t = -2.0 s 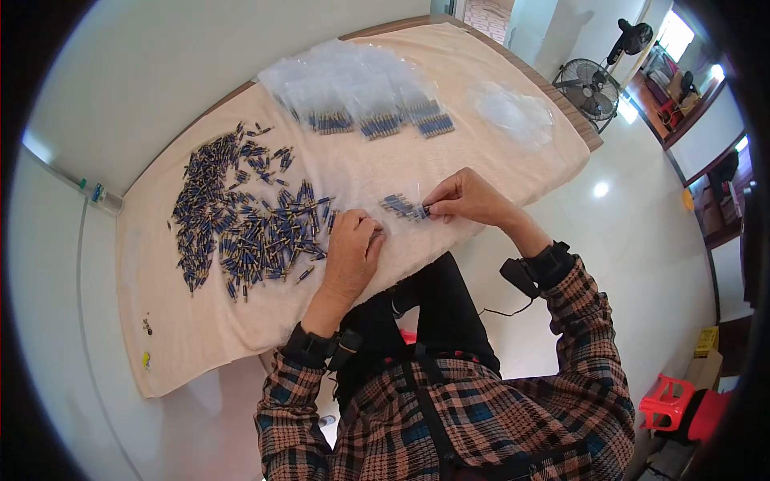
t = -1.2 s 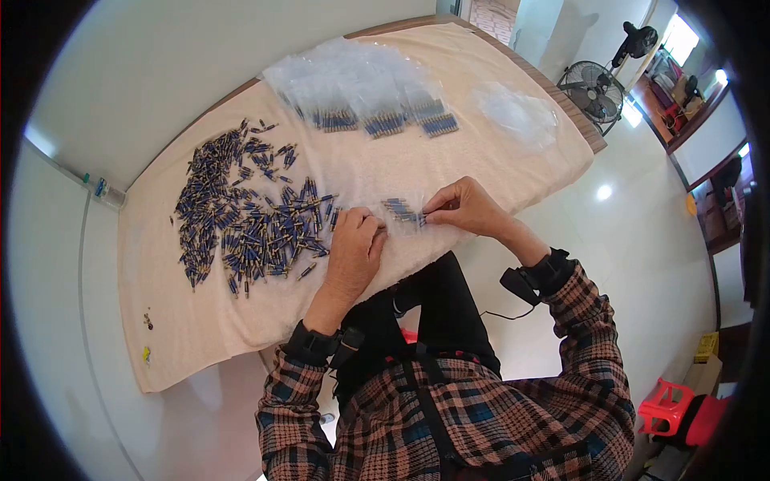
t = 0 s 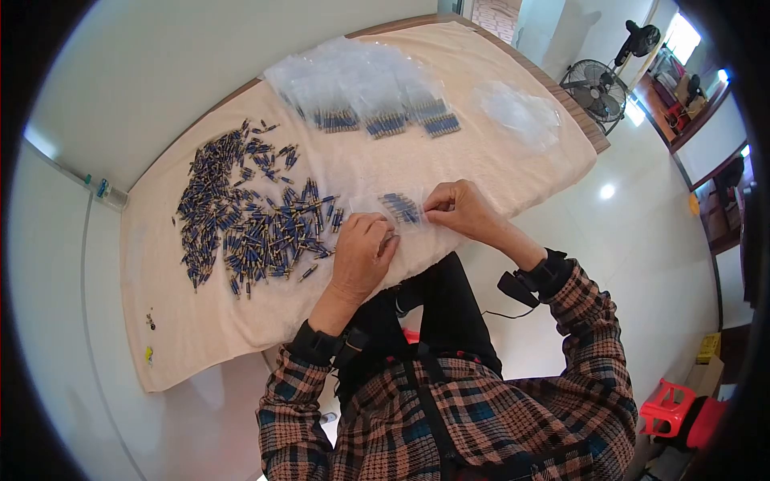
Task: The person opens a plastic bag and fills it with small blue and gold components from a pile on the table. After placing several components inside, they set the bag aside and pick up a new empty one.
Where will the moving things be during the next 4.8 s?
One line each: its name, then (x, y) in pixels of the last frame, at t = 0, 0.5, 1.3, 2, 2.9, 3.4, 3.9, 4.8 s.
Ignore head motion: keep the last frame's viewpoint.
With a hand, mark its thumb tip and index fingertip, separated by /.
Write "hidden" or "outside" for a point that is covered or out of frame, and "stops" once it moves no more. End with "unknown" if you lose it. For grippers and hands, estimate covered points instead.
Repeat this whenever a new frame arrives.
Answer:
clear plastic bag with blue and gold components: (396, 210) (395, 212) (395, 213) (392, 212) (394, 213) (391, 213) (387, 212) (417, 210)
small blue and gold component: (309, 272) (309, 272) (309, 272) (309, 272) (309, 272) (309, 272) (311, 272) (455, 220)
right hand: (428, 218)/(427, 214) (430, 224)/(425, 215) (427, 226)/(422, 218) (425, 225)/(414, 212) (422, 225)/(412, 211) (421, 222)/(415, 206) (440, 207)/(439, 201) (470, 227)/(471, 223)

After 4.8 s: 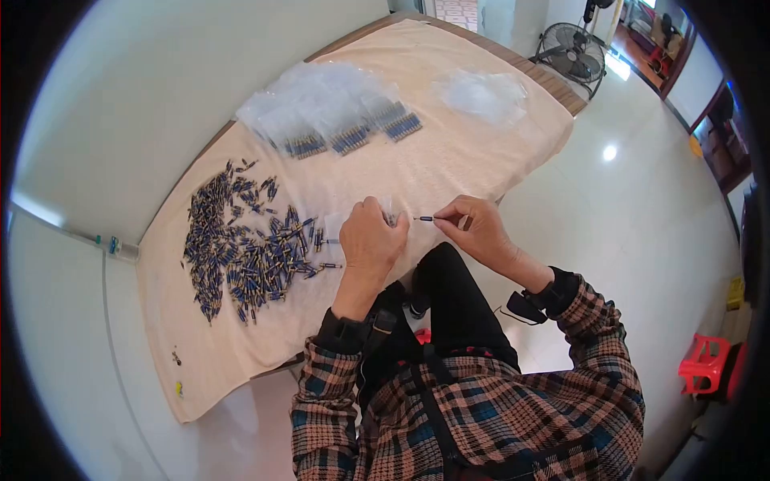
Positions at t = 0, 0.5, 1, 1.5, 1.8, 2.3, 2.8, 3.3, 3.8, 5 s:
clear plastic bag with blue and gold components: (387, 216) (388, 220) (386, 223) (376, 223) (375, 227) (363, 230) (359, 230) (356, 235) (350, 240) (338, 235)
small blue and gold component: (425, 219) (401, 224) hidden hidden hidden hidden hidden hidden hidden hidden
left hand: (398, 215)/(379, 216) (384, 216)/(372, 224) (378, 214)/(370, 224) (360, 212)/(365, 193) (357, 220)/(356, 207) (351, 221)/(346, 221) (344, 219)/(341, 223) (344, 222)/(339, 227) (339, 224)/(333, 228) (342, 236)/(347, 228)
right hand: (439, 222)/(440, 219) (416, 224)/(418, 219) (404, 237)/(402, 232) (402, 232)/(408, 227) (396, 216)/(403, 209) (380, 213)/(378, 207) (377, 215)/(367, 206) (369, 224)/(366, 220) (367, 231)/(357, 229) (355, 224)/(347, 220)

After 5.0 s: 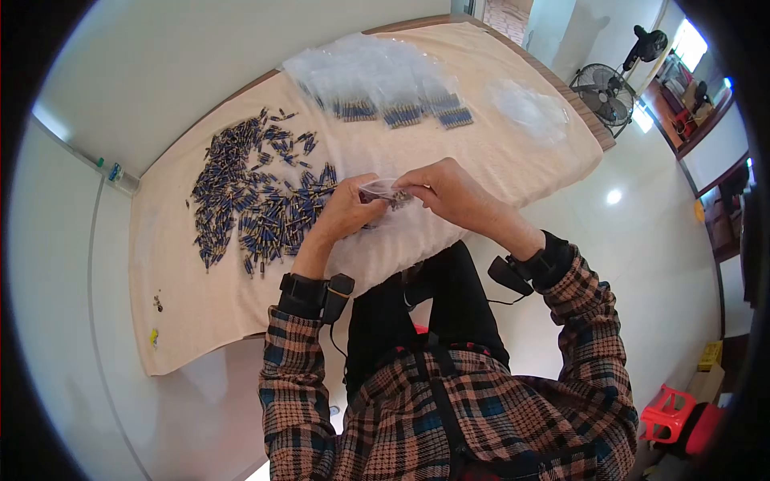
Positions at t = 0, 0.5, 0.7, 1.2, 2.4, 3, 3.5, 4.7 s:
clear plastic bag with blue and gold components: (385, 200) (389, 204) (390, 205) (394, 192) (344, 98) hidden hidden hidden
left hand: (388, 202)/(393, 196) (388, 212)/(392, 205) (392, 217)/(396, 209) (397, 202)/(400, 195) (352, 108)/(345, 99) (378, 131)/(372, 127) (367, 137)/(366, 126) (445, 245)/(448, 238)
right hand: (410, 191)/(402, 186) (413, 190)/(405, 177) (414, 193)/(407, 183) (421, 183)/(416, 168) (449, 167)/(452, 154) (445, 123)/(458, 107) (449, 123)/(454, 109) (489, 243)/(482, 243)

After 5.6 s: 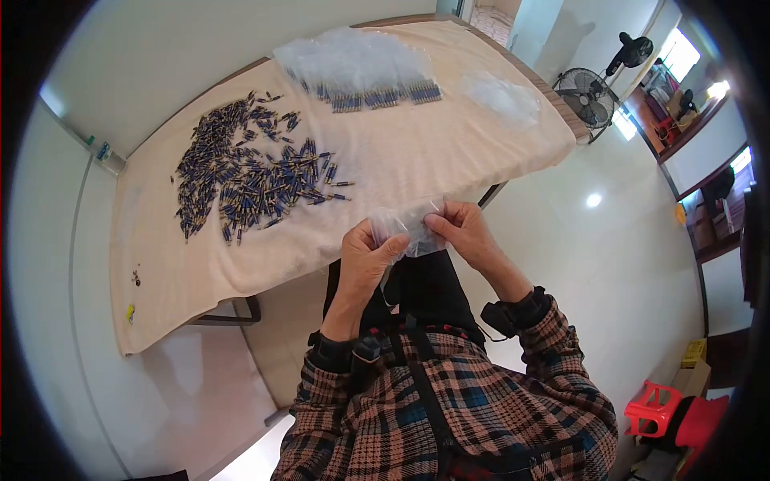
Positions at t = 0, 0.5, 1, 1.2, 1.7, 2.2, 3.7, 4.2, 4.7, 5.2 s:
empty clear plastic bag: (408, 230) (419, 235) (389, 246) (396, 242) (398, 224) (413, 195) (370, 151) (379, 157) (390, 154) (382, 146)
left hand: (405, 231)/(398, 236) (403, 232)/(399, 244) (392, 232)/(383, 246) (391, 229)/(385, 243) (392, 225)/(382, 233) (411, 209)/(406, 214) (371, 170)/(369, 167) (345, 155)/(344, 155) (354, 153)/(359, 162) (340, 191)/(343, 173)
right hand: (426, 219)/(423, 225) (440, 202)/(448, 192) (391, 250)/(397, 242) (404, 229)/(402, 235) (401, 227)/(406, 222) (417, 217)/(420, 171) (392, 164)/(390, 155) (411, 141)/(400, 143) (418, 137)/(422, 142) (409, 135)/(418, 139)

